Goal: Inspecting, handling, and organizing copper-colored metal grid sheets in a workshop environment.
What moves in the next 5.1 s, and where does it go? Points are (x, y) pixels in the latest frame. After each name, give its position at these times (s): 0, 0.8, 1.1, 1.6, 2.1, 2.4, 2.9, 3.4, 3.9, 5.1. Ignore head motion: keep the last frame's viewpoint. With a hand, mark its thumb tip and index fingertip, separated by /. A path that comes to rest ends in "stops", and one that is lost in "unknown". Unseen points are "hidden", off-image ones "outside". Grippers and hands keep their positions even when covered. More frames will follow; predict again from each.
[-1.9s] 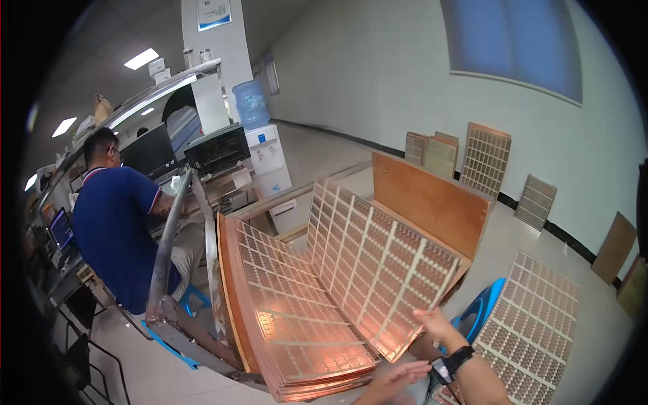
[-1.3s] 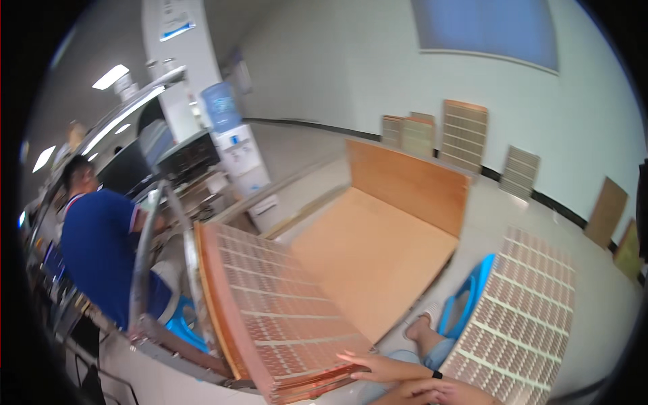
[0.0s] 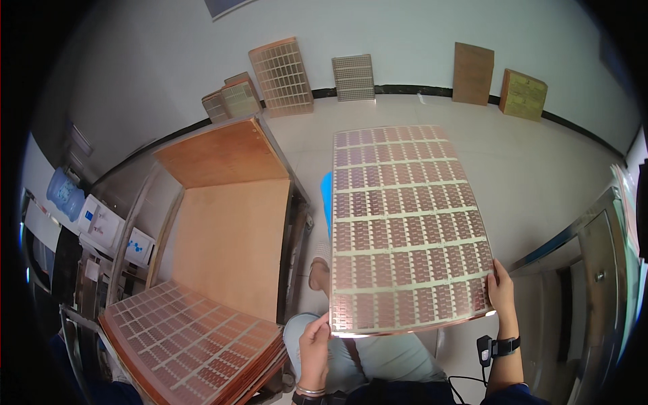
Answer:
copper grid sheet: (407, 221) (413, 221) (361, 242) (322, 251) (358, 265) (349, 249) (417, 224) (532, 215) (528, 228) (453, 346)
left hand: (326, 325)/(330, 316) (300, 320)/(302, 307) (327, 322)/(323, 308) (287, 344)/(280, 324) (274, 344)/(274, 333) (245, 346)/(253, 342) (243, 348)/(247, 336) (248, 342)/(261, 332) (253, 341)/(266, 333) (202, 314)/(206, 306)
right hand: (492, 275)/(496, 261) (495, 265)/(490, 257) (421, 310)/(413, 305) (476, 249)/(464, 241) (535, 245)/(524, 236) (531, 251)/(523, 239) (537, 272)/(535, 243) (542, 285)/(540, 254) (538, 286)/(534, 257) (564, 232)/(555, 220)

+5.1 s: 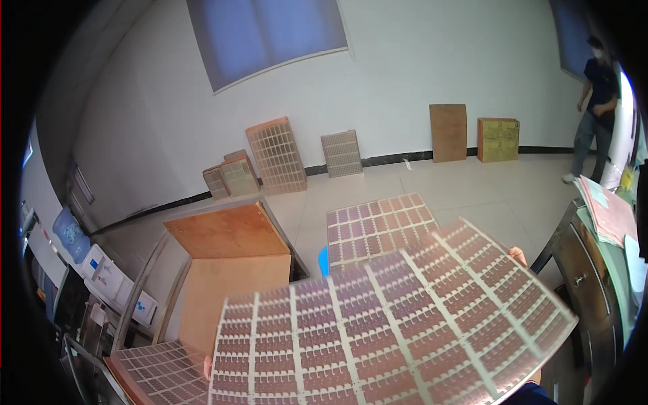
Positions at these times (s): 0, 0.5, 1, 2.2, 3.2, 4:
copper grid sheet: (385, 334) (341, 336) (326, 278) (308, 287) (318, 285) (306, 290)
left hand: (213, 369)/(216, 362) (252, 361)/(255, 349) (334, 367)/(342, 368) (285, 391)/(294, 378) (277, 393)/(279, 386) (252, 398)/(259, 394)
right hand: (525, 257)/(515, 251) (482, 292)/(471, 292) (437, 305)/(428, 296) (453, 298)/(447, 296) (462, 295)/(444, 298) (443, 314)/(432, 310)

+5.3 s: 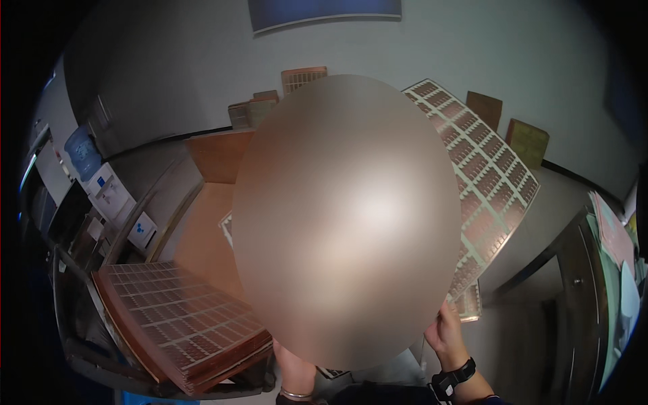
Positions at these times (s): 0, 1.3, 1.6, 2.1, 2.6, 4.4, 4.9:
copper grid sheet: (395, 218) (388, 225) (386, 228) (384, 229) (384, 231) (378, 222) (382, 233)
left hand: (288, 325)/(299, 327) (269, 316)/(279, 317) (274, 315)/(284, 318) stops
right hand: (447, 297)/(434, 283) (482, 232)/(466, 208) (469, 233)/(456, 210) (466, 234)/(453, 217) (463, 235)/(453, 220) (469, 234)/(455, 243) (475, 226)/(448, 232)

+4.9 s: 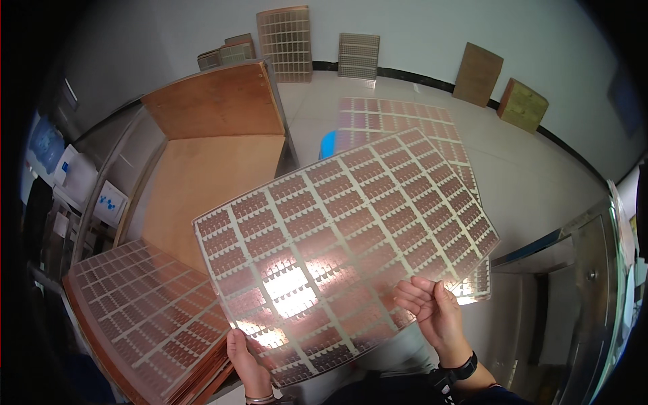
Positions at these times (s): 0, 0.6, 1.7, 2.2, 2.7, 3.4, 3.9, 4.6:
copper grid sheet: (344, 246) (348, 245) (350, 244) (351, 242) (352, 244) (354, 235) (356, 231) (349, 243)
left hand: (234, 329)/(245, 332) (234, 330)/(244, 331) (234, 327)/(242, 332) (232, 327)/(241, 332) (234, 328)/(242, 332) (230, 328)/(239, 335) (229, 325)/(237, 336) (202, 332)/(214, 313)
right hand: (443, 281)/(412, 279) (462, 276)/(430, 262) (459, 279)/(439, 257) (452, 280)/(440, 258) (444, 281)/(437, 264) (465, 286)/(472, 244) (477, 283)/(489, 241) (493, 226)/(482, 227)

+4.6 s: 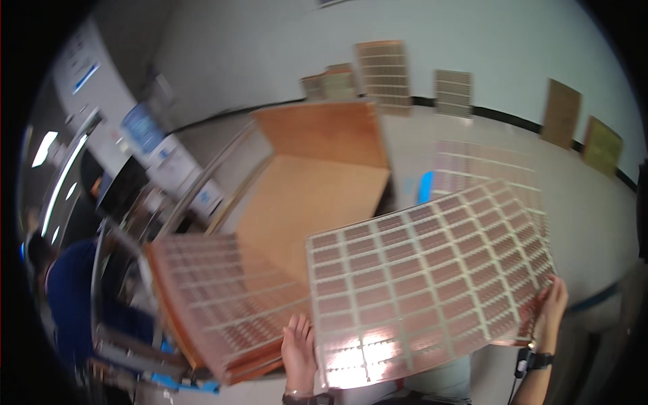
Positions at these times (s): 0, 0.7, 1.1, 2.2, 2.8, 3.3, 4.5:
left hand: (285, 328)/(299, 316) (274, 333)/(287, 309) unknown
right hand: (555, 278)/(546, 278) (547, 278)/(546, 272) (546, 280)/(545, 273) (544, 283)/(543, 275) (543, 284)/(542, 277) (542, 285)/(541, 277) (555, 291)/(551, 263)

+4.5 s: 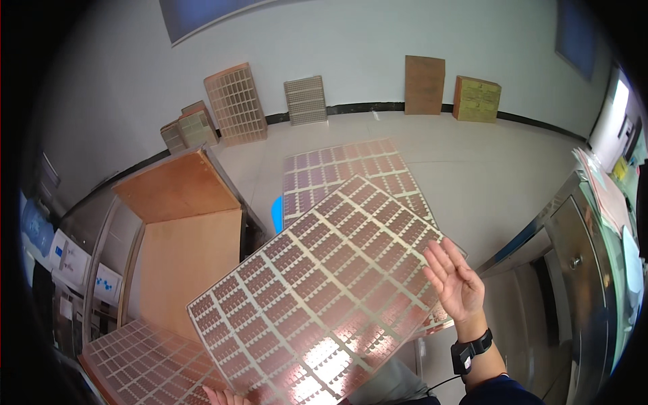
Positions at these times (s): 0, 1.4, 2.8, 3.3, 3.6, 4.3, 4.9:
copper grid sheet: (326, 294) (296, 287) (273, 264) (222, 261) (195, 260) (163, 379) (163, 379)
left hand: (204, 388)/outside (200, 368)/(203, 363) (207, 373)/(218, 347) (201, 358)/(207, 341) (224, 384)/(232, 369) (228, 395)/(233, 379) (268, 359)/(278, 342)
right hand: (460, 268)/(444, 239) (416, 216)/(414, 204) (433, 231)/(416, 223) (394, 208)/(374, 206) (279, 223)/(277, 235) (246, 384)/(224, 378) (464, 266)/(461, 257)

